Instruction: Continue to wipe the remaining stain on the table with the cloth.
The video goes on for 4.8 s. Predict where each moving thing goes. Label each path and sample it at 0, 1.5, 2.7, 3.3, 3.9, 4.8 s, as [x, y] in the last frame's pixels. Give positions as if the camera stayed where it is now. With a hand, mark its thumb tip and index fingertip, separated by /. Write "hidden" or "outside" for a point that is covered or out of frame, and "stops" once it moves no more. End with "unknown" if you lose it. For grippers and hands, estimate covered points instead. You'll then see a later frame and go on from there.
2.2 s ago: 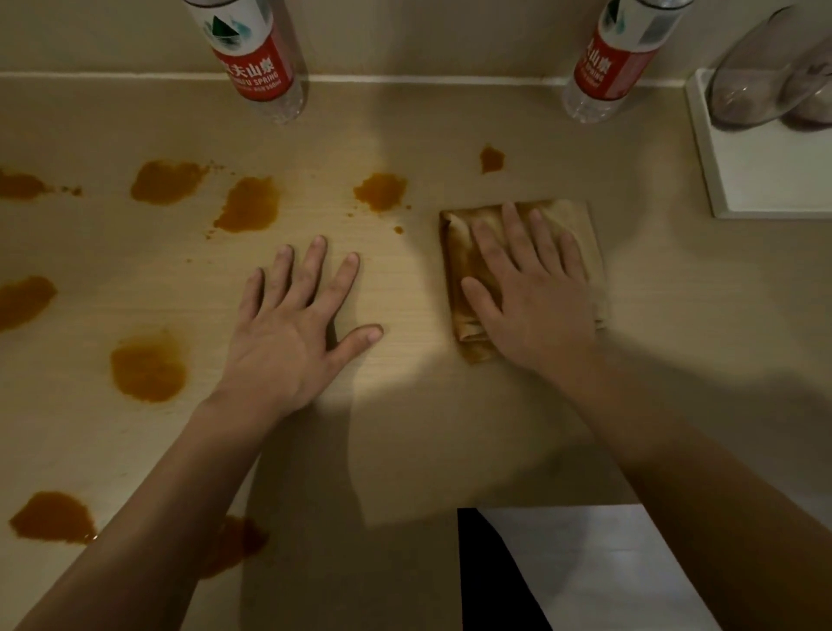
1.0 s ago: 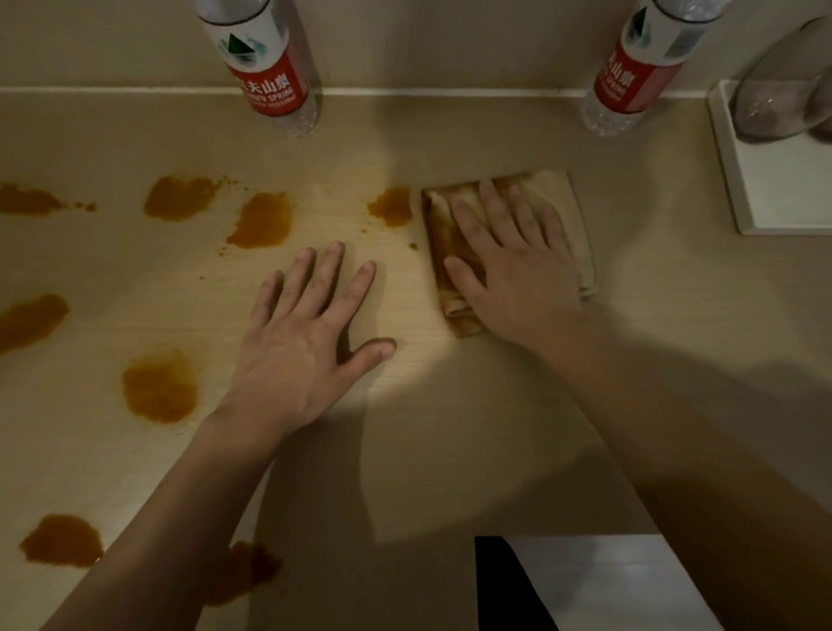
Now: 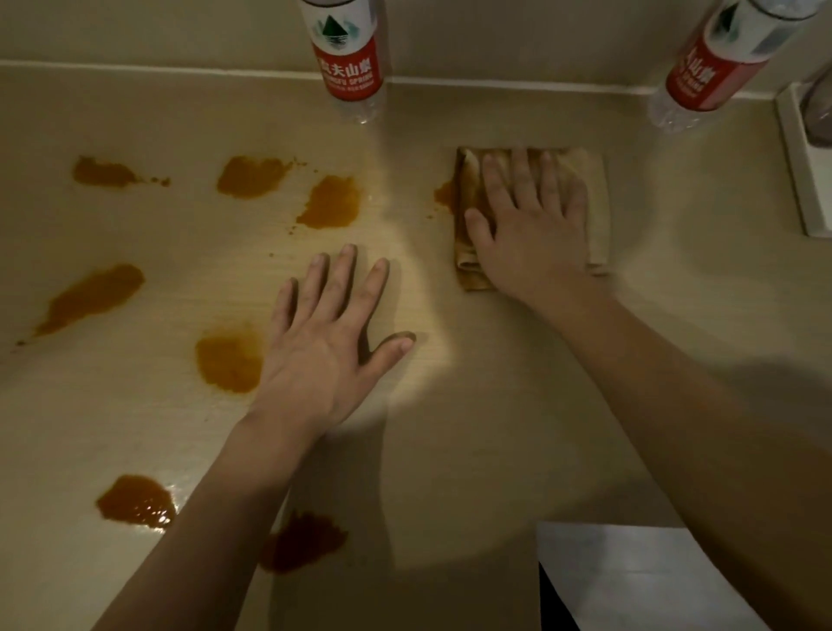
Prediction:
stained yellow folded cloth: [532, 216] [467, 278] [430, 285] [383, 243] [361, 224] [334, 259]
left hand: [412, 332]/[379, 252] [387, 314]/[353, 223] [491, 287]/[463, 221] [439, 242]/[402, 177] [416, 222]/[395, 163] [389, 264]/[369, 201]
right hand: [472, 210]/[492, 158] [401, 282]/[424, 220] [529, 275]/[531, 225] [470, 257]/[479, 208] [465, 247]/[471, 207] [435, 235]/[449, 195]

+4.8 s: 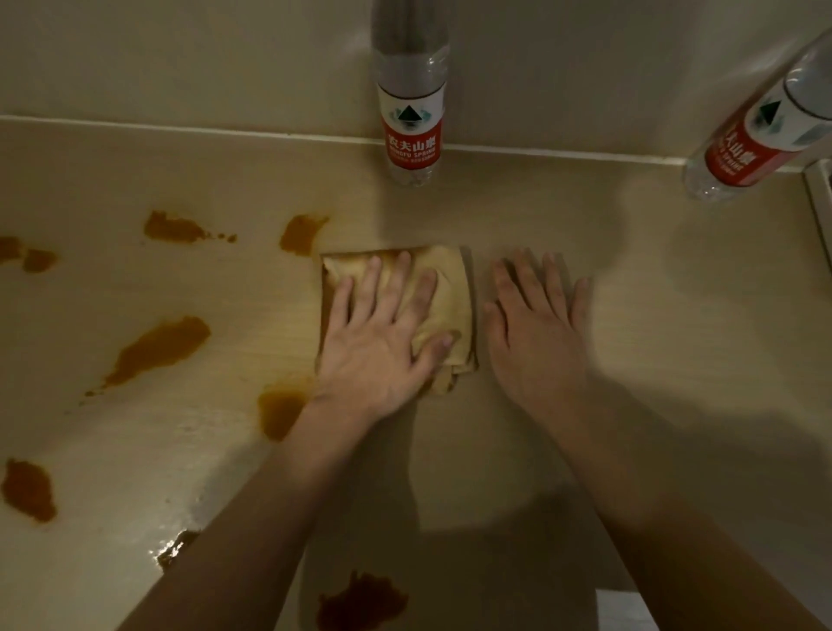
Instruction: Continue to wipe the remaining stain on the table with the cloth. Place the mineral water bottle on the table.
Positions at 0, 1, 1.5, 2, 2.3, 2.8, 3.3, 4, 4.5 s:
stained yellow folded cloth: [395, 320] [306, 248] [332, 255] [328, 248] [319, 262] stops
red-capped mineral water bottle: [411, 86] [411, 86] [411, 86] [411, 86] [411, 86] [411, 86] [411, 86] [445, 82] [564, 96]
left hand: [450, 327]/[427, 264] [356, 247]/[338, 195] [383, 257]/[365, 205] [376, 252]/[359, 198] [364, 269]/[349, 211] [369, 212]/[340, 157] [405, 187]/[363, 109] [442, 174]/[418, 124] [536, 189]/[520, 133]
right hand: [493, 300]/[500, 258] [462, 309]/[469, 263] [447, 310]/[456, 263] [426, 317]/[442, 267] [423, 320]/[441, 269] [437, 250]/[462, 207] [434, 173]/[457, 140] [461, 171]/[477, 154] [564, 176]/[573, 158]

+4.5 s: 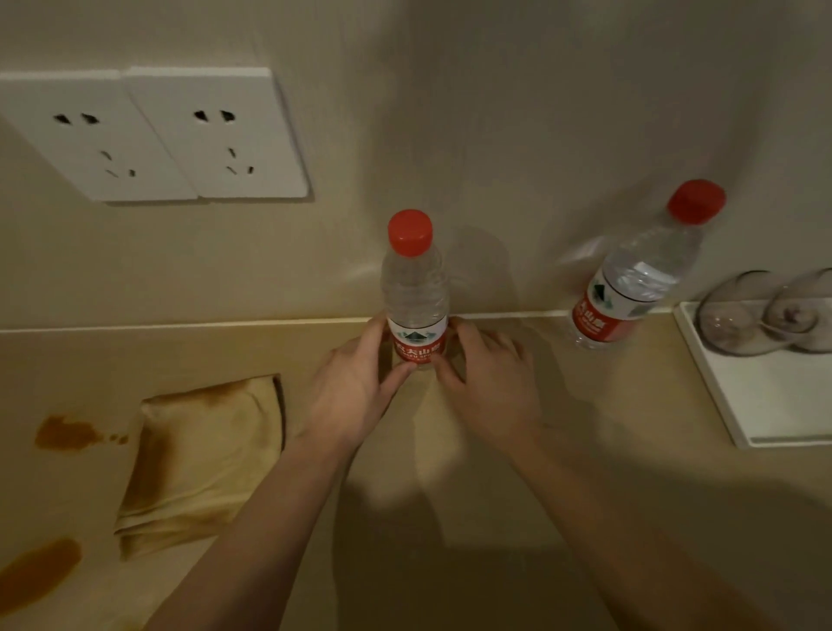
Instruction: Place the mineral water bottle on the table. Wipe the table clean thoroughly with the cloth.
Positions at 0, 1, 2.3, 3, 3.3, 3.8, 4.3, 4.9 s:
stained yellow folded cloth: [202, 462] [202, 462] [202, 462] [202, 462] [206, 456] [206, 456] [202, 459] [228, 448]
red-capped mineral water bottle: [415, 293] [541, 278] [563, 290] stops
left hand: [415, 362]/[393, 315] [533, 349]/[506, 300] [454, 423]/[440, 371] [278, 535]/[273, 454] [225, 517]/[225, 447] [192, 499]/[193, 437] [102, 514]/[128, 443] [43, 526]/[63, 450]
right hand: [435, 352]/[449, 328] [568, 409]/[574, 381] [508, 439]/[517, 404] [365, 538]/[385, 482] [323, 540]/[343, 486] [253, 517]/[284, 465] [182, 523]/[229, 459] [147, 469]/[190, 404]

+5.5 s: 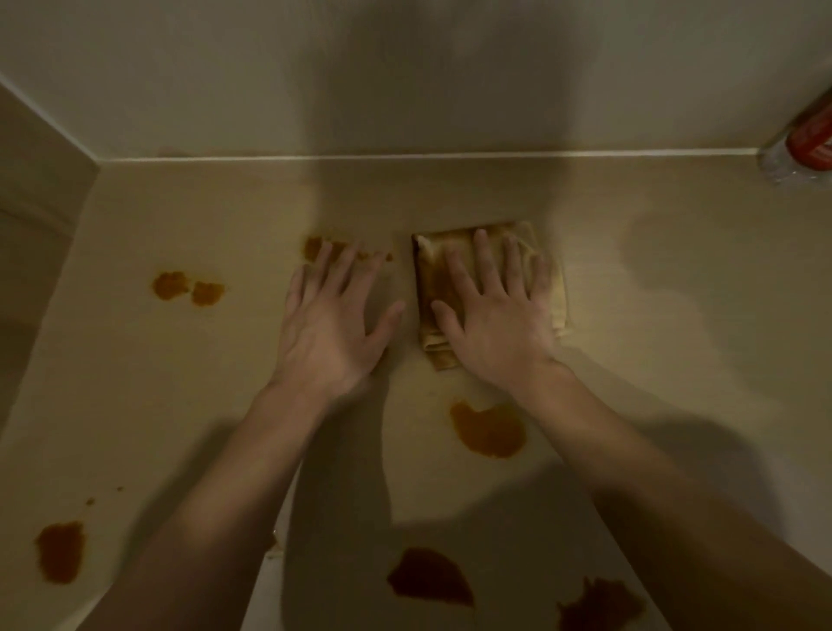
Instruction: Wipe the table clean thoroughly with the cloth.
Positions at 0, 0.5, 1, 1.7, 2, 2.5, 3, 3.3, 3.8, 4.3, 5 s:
stained yellow folded cloth: [490, 291] [499, 322] [518, 359] [525, 419] [519, 407] [548, 409] [568, 526] [568, 512] [603, 513] [592, 554] [620, 533]
left hand: [396, 300]/[376, 250] [400, 320]/[380, 266] [409, 335]/[385, 279] [580, 440]/[551, 368] [582, 420]/[556, 352] [624, 429]/[594, 356] [651, 556]/[613, 470] [647, 555]/[618, 470] [688, 553]/[655, 469] [687, 588]/[649, 502] [703, 572]/[666, 487]
right hand: [436, 298]/[452, 248] [446, 331]/[463, 277] [464, 372]/[482, 311] [599, 373]/[601, 333] [637, 391]/[633, 352] [692, 384]/[682, 338] [681, 437]/[674, 381] [697, 472]/[694, 414] [735, 486]/[723, 426] [718, 471]/[708, 417] [722, 465]/[703, 414]

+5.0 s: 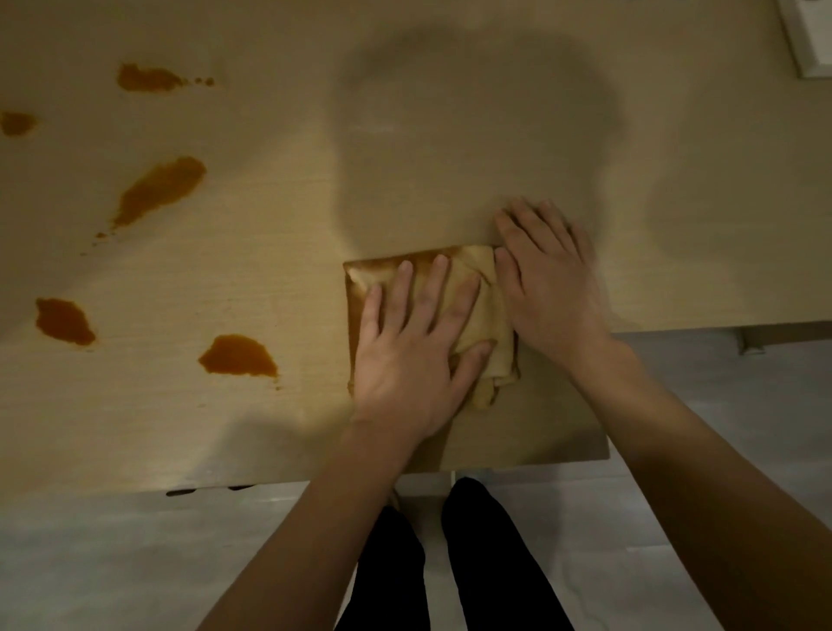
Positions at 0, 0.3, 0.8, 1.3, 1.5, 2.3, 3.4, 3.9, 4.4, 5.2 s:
stained yellow folded cloth: [432, 328] [396, 387] [384, 401] [329, 393] [314, 382] [256, 368] [211, 352] [201, 308] [180, 239] [195, 126]
left hand: [482, 338]/[463, 278] [450, 402]/[431, 334] [438, 408]/[413, 344] [375, 407]/[360, 338] [362, 392]/[347, 317] [304, 384]/[288, 313] [250, 360]/[242, 296] [250, 314]/[228, 247] [232, 247]/[206, 185] [233, 125]/[231, 73]
right hand: [504, 248]/[503, 213] [488, 272]/[487, 238] [448, 285]/[444, 248] [414, 304]/[420, 267] [398, 312]/[403, 268] [347, 315]/[352, 271] [271, 295]/[287, 249] [286, 226]/[292, 187] [263, 187]/[276, 152] [274, 125]/[279, 79]

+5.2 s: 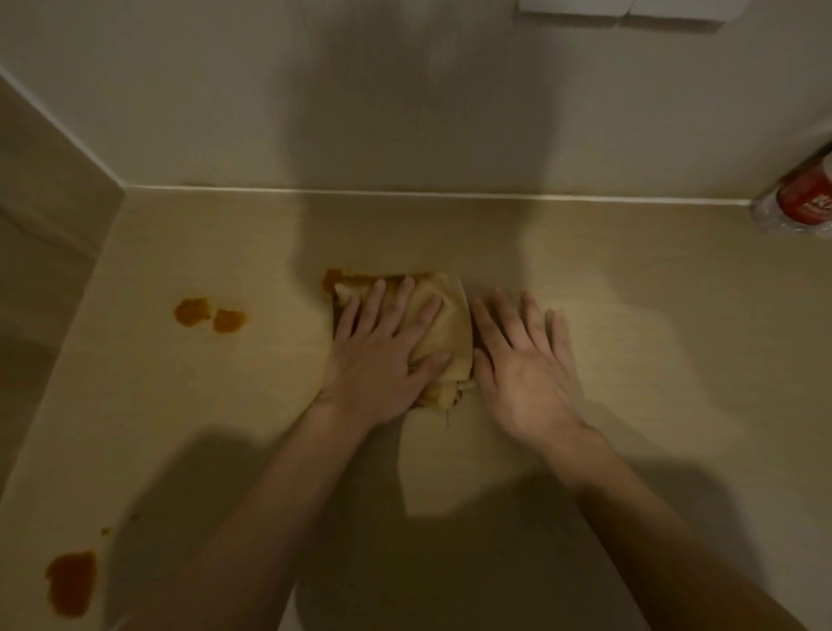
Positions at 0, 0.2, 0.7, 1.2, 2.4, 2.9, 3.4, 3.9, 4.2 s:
stained yellow folded cloth: [402, 341] [405, 349] [405, 319] [430, 266] [431, 248] [410, 258] [376, 298] [341, 286] [350, 299]
left hand: [446, 350]/[435, 291] [450, 366]/[435, 306] [444, 336]/[437, 281] [468, 273]/[463, 226] [468, 261]/[464, 215] [445, 271]/[444, 227] [413, 318]/[411, 269] [374, 306]/[376, 256] [398, 299]/[387, 251]
right hand: [477, 346]/[477, 298] [487, 331]/[490, 285] [494, 332]/[498, 286] [490, 332]/[503, 283] [489, 333]/[503, 287] [489, 333]/[502, 288] [491, 331]/[504, 284] [491, 333]/[507, 285] [415, 330]/[430, 283]

